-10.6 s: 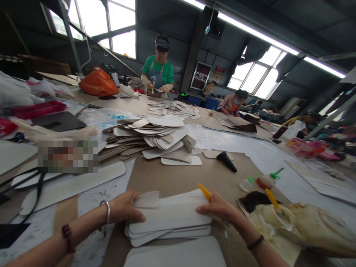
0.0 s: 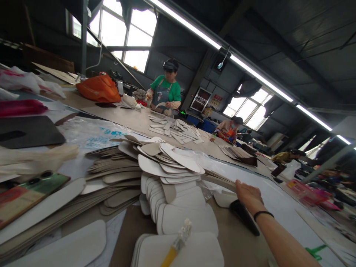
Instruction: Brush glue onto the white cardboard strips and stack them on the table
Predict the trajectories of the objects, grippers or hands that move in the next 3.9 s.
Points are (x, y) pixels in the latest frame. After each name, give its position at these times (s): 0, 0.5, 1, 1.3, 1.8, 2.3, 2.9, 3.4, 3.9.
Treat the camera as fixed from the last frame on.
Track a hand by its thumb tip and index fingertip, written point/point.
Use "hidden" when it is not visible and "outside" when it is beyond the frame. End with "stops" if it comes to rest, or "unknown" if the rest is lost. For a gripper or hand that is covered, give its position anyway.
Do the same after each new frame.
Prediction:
yellow-handled glue brush: hidden (142, 251) outside outside (144, 264) outside outside outside outside
bundle of white cardboard strips: (217, 178) (246, 202) outside outside outside outside hidden hidden outside
right hand: (241, 189)/(238, 188) (288, 244)/(286, 236) outside outside outside outside outside outside outside

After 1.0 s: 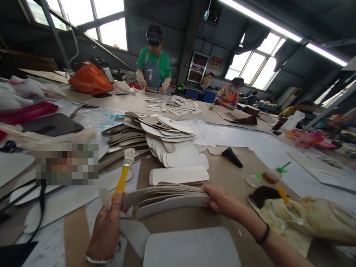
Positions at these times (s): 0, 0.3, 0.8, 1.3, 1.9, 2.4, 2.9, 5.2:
yellow-handled glue brush: (123, 178) (146, 175) (152, 170) (148, 183) (143, 201) (143, 199) (142, 199) (155, 214)
bundle of white cardboard strips: (167, 199) (174, 202) (185, 199) (180, 197) (182, 253) (185, 253) (185, 250) (194, 246)
white cardboard strip: hidden hidden hidden hidden hidden (243, 240) (256, 212) hidden
narrow translucent strip: (106, 199) (135, 200) (137, 192) (134, 206) (130, 225) (131, 230) (136, 229) (153, 256)
left hand: (123, 189)/(128, 193) (143, 189)/(148, 189) (151, 184)/(154, 188) unknown
right hand: (207, 203)/(204, 198) (200, 211)/(201, 200) (218, 212)/(216, 196) (209, 196)/(211, 191) (222, 230)/(224, 221) (244, 228)/(245, 233) (310, 224)/(310, 226) (259, 217)/(259, 219)

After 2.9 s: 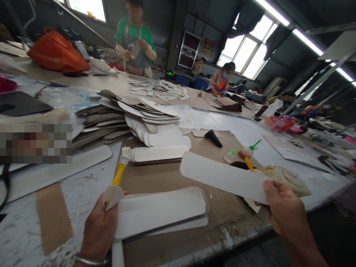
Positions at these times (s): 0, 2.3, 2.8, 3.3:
yellow-handled glue brush: (120, 172) (133, 183) (118, 180) (105, 182)
bundle of white cardboard strips: (160, 210) (168, 205) (160, 207) (159, 196)
white cardboard strip with grey back: hidden (186, 182) (212, 173) (174, 209)
narrow translucent strip: (113, 197) (129, 215) (114, 215) (100, 219)
left hand: (116, 197)/(122, 192) (123, 206)/(126, 198) (116, 202)/(123, 196) (106, 202)/(117, 197)
right hand: (260, 178)/(261, 181) (224, 179)/(226, 182) (261, 174)/(266, 171) (221, 212)/(207, 205)

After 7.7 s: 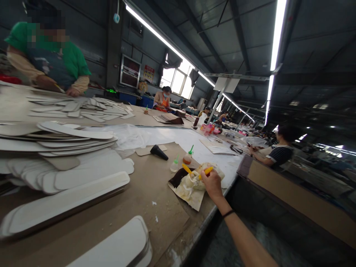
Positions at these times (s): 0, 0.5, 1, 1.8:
yellow-handled glue brush: (205, 173) (210, 178) (148, 226) outside
right hand: (203, 170)/(203, 171) (210, 171)/(210, 172) (146, 218)/(154, 211) outside

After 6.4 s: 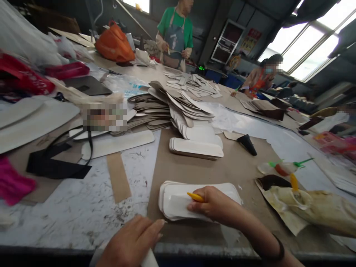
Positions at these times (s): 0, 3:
yellow-handled glue brush: (196, 197) (256, 196)
right hand: (189, 207)/(202, 211) (240, 195)/(244, 202)

